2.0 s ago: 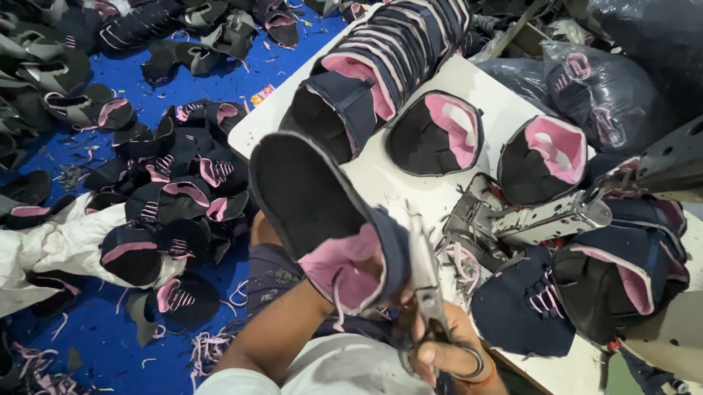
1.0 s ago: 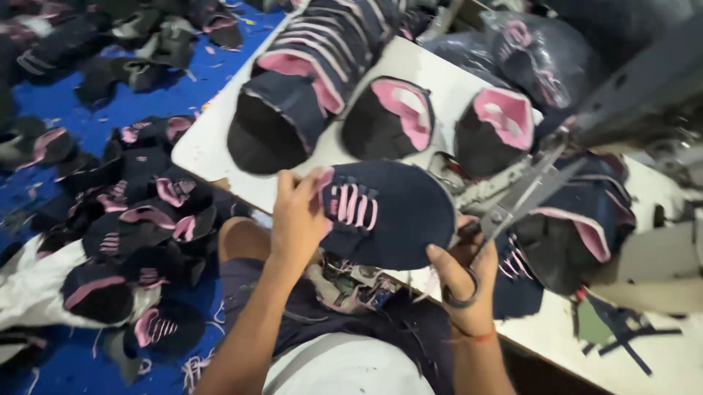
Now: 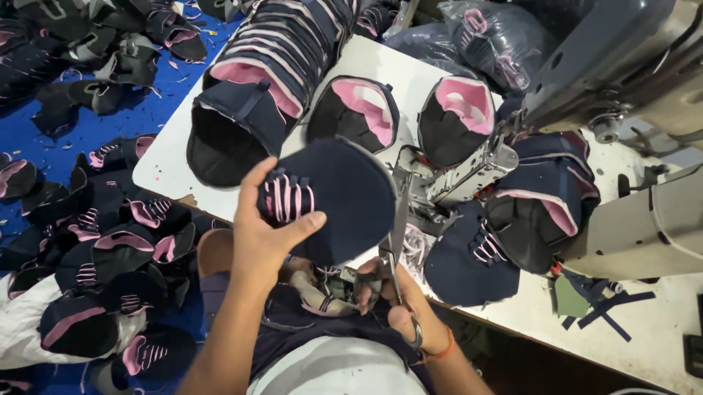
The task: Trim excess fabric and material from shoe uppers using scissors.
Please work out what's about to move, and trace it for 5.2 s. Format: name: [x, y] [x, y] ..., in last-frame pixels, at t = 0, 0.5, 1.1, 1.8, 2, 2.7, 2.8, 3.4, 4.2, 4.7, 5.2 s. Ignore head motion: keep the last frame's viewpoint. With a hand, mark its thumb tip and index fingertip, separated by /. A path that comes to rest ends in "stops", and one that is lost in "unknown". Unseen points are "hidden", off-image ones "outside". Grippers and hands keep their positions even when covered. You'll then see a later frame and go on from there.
large metal scissors: [391, 252] [392, 252] [394, 257] [389, 266] [385, 272] [383, 274] [385, 282] [379, 285] [386, 308] [390, 277] [402, 270]
navy shoe upper with pink lining: [330, 203] [315, 210] [288, 209] [276, 214] [278, 220] [267, 225] [264, 227] [281, 233] [304, 238] [349, 229] [353, 224]
left hand: [320, 218]/[277, 163] [311, 227]/[255, 173] [297, 234]/[240, 169] [286, 245]/[246, 174] [289, 255]/[258, 181] [275, 267]/[263, 196] [274, 266]/[262, 196] [284, 270]/[272, 205] [286, 254]/[267, 208] [334, 269]/[306, 207] [346, 267]/[308, 210]
right hand: [400, 314]/[365, 268] [389, 311]/[373, 280] [401, 317]/[376, 286] [407, 320]/[375, 290] [401, 321]/[373, 295] [375, 318]/[375, 301] [372, 318]/[377, 304] [362, 327]/[358, 299] [347, 309]/[342, 280] [364, 298]/[371, 247] [374, 294]/[378, 257]

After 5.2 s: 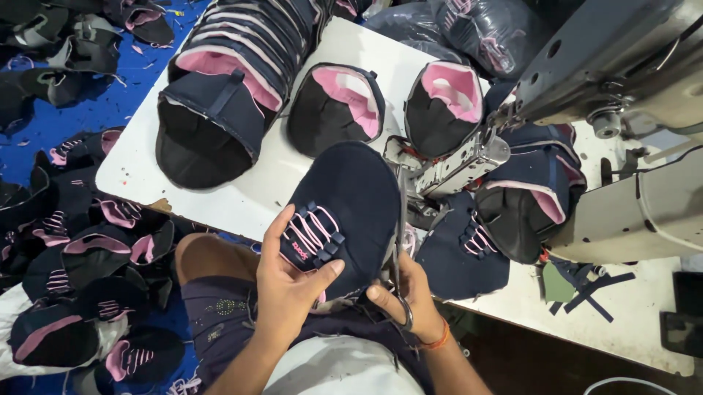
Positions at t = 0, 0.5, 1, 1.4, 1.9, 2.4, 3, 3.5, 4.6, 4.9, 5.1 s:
large metal scissors: [395, 263] [384, 273] [384, 280] [381, 280] [386, 259] [425, 212] [364, 263] [319, 314] [333, 312] [340, 318] [339, 308]
navy shoe upper with pink lining: [343, 219] [329, 208] [322, 194] [322, 191] [288, 187] [309, 251] [299, 231] [270, 174] [232, 197] [232, 191] [242, 196]
left hand: [337, 266]/[294, 207] [319, 249]/[290, 199] [316, 232]/[285, 191] [317, 233]/[281, 191] [312, 254]/[241, 179] [300, 217]/[240, 168] [310, 233]/[332, 198] [233, 155]/[289, 154] [183, 163]/[242, 95] [197, 160]/[248, 110] [226, 160]/[252, 159]
right hand: [368, 290]/[370, 251] [353, 295]/[373, 264] [358, 297]/[380, 263] [357, 294]/[378, 280] [366, 289]/[374, 271] [371, 259]/[386, 226] [338, 279]/[345, 254] [360, 351]/[319, 339] [359, 366]/[331, 314] [365, 368]/[332, 332] [358, 364]/[339, 335]

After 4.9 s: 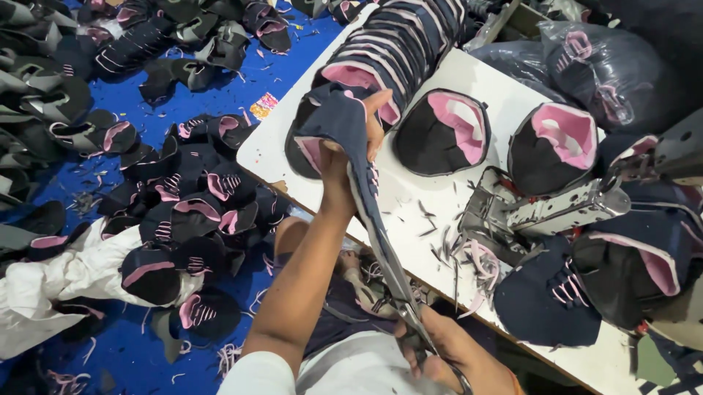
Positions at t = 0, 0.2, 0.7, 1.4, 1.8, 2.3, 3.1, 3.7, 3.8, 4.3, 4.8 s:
large metal scissors: [411, 313] [409, 304] [417, 297] [432, 298] [434, 294] [440, 291] [428, 321] [441, 308] [445, 303] [448, 323] [486, 294]
navy shoe upper with pink lining: [354, 170] [354, 178] [368, 186] [378, 205] [383, 210] [392, 221] [383, 225] [376, 218] [377, 220] [386, 230] [384, 225]
left hand: [341, 137]/[382, 106] [353, 144]/[369, 149] [375, 169]/[408, 124] [387, 167]/[414, 136] [401, 184]/[409, 160] [407, 190]/[411, 183] [391, 167]/[429, 165] [400, 181]/[414, 163] [401, 177]/[415, 161] [397, 171]/[435, 171] [397, 170]/[422, 165]
right hand: [431, 363]/[396, 326] [421, 360]/[402, 330] [446, 360]/[407, 328] [434, 346]/[423, 325] [467, 349]/[421, 320] [459, 344]/[428, 313] [487, 355]/[413, 331] [502, 351]/[431, 336] [483, 347]/[434, 331] [519, 360]/[429, 353] [460, 352]/[454, 311]

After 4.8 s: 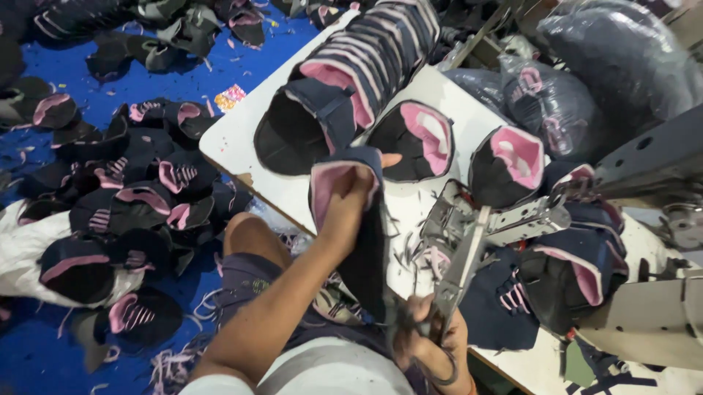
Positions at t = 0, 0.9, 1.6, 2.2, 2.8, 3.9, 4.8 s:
large metal scissors: [447, 294] [417, 244] [442, 257] [494, 230] [458, 241] [447, 234] [421, 261]
navy shoe upper with pink lining: [354, 225] [86, 169] hidden hidden hidden hidden hidden
navy shoe upper with pink lining: [411, 140] [411, 140] [438, 143] [431, 253] [420, 271] [464, 224] [433, 112]
left hand: [371, 171]/[394, 169] [133, 209]/[117, 168] [404, 167]/[376, 133] [413, 261]/[429, 243] [413, 223]/[423, 217] [402, 188]/[417, 168] [416, 85]/[442, 73]
right hand: [421, 350]/[416, 311] [392, 270]/[396, 253] [417, 269]/[421, 257] [454, 244]/[474, 225] [421, 269]/[442, 245] [416, 241]/[431, 231] [461, 299]/[392, 278]

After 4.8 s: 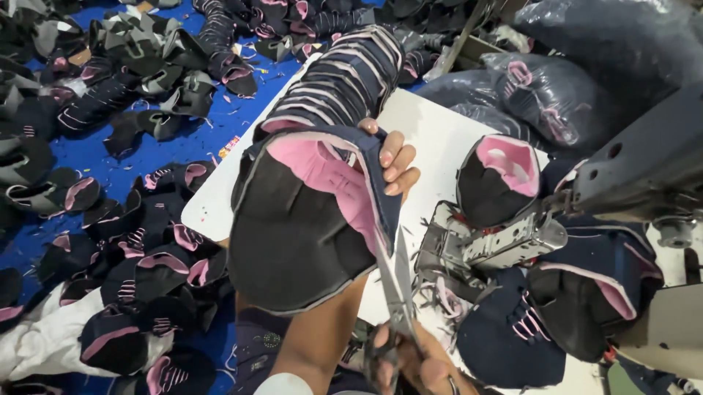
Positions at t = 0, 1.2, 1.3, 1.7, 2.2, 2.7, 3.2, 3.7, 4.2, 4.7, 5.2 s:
large metal scissors: [401, 320] [397, 333] [395, 334] [429, 302] [431, 311] [424, 308] [405, 313] [407, 316] [428, 312] [472, 283] [479, 259]
navy shoe upper with pink lining: [313, 217] [294, 236] [289, 238] [303, 255] [306, 235] [290, 227] [284, 230] [282, 232] [287, 239] [292, 261] [381, 254]
left hand: [355, 143]/[373, 131] [364, 172]/[385, 160] [359, 176]/[383, 163] [368, 196]/[405, 195] [395, 215]/[423, 212] [358, 205]/[409, 197] [359, 228]/[394, 243] [363, 239]/[389, 251] [372, 258]/[401, 273] [355, 249]/[385, 235] [327, 215]/[318, 181]
right hand: [443, 365]/[377, 339] [410, 384]/[381, 346] [428, 390]/[376, 351] [424, 363]/[409, 328] [459, 371]/[416, 344] [480, 370]/[403, 342] [428, 370]/[392, 343] [466, 362]/[393, 345] [451, 376]/[412, 344] [460, 345]/[439, 308] [421, 303]/[434, 252]

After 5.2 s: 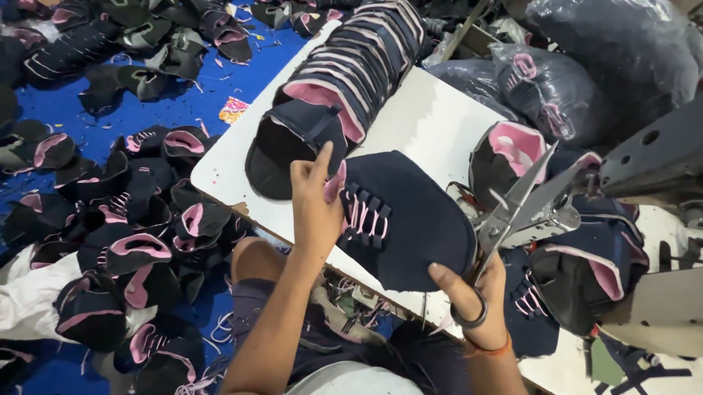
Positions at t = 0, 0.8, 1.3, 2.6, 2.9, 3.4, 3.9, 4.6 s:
large metal scissors: [493, 230] [435, 253] [411, 268] [405, 265] [444, 254] [421, 260] [427, 263] [426, 255]
navy shoe upper with pink lining: [401, 222] [352, 202] [345, 205] [366, 192] [353, 205] [58, 226] hidden hidden
navy shoe upper with pink lining: [292, 145] [292, 145] [292, 145] [292, 145] [292, 145] [292, 145] [294, 152] [236, 156]
left hand: [337, 184]/[332, 148] [341, 218]/[299, 155] [337, 215]/[294, 160] [351, 226]/[310, 190] [326, 235]/[280, 197] [97, 213]/[67, 186] [350, 162]/[338, 146] [292, 161]/[273, 151]
right hand: [436, 271]/[446, 224] [437, 302]/[403, 260] [421, 311]/[387, 277] [373, 289]/[382, 264] [410, 278]/[416, 264] [402, 277]/[404, 268] [406, 277]/[407, 268] [402, 274]/[407, 254]

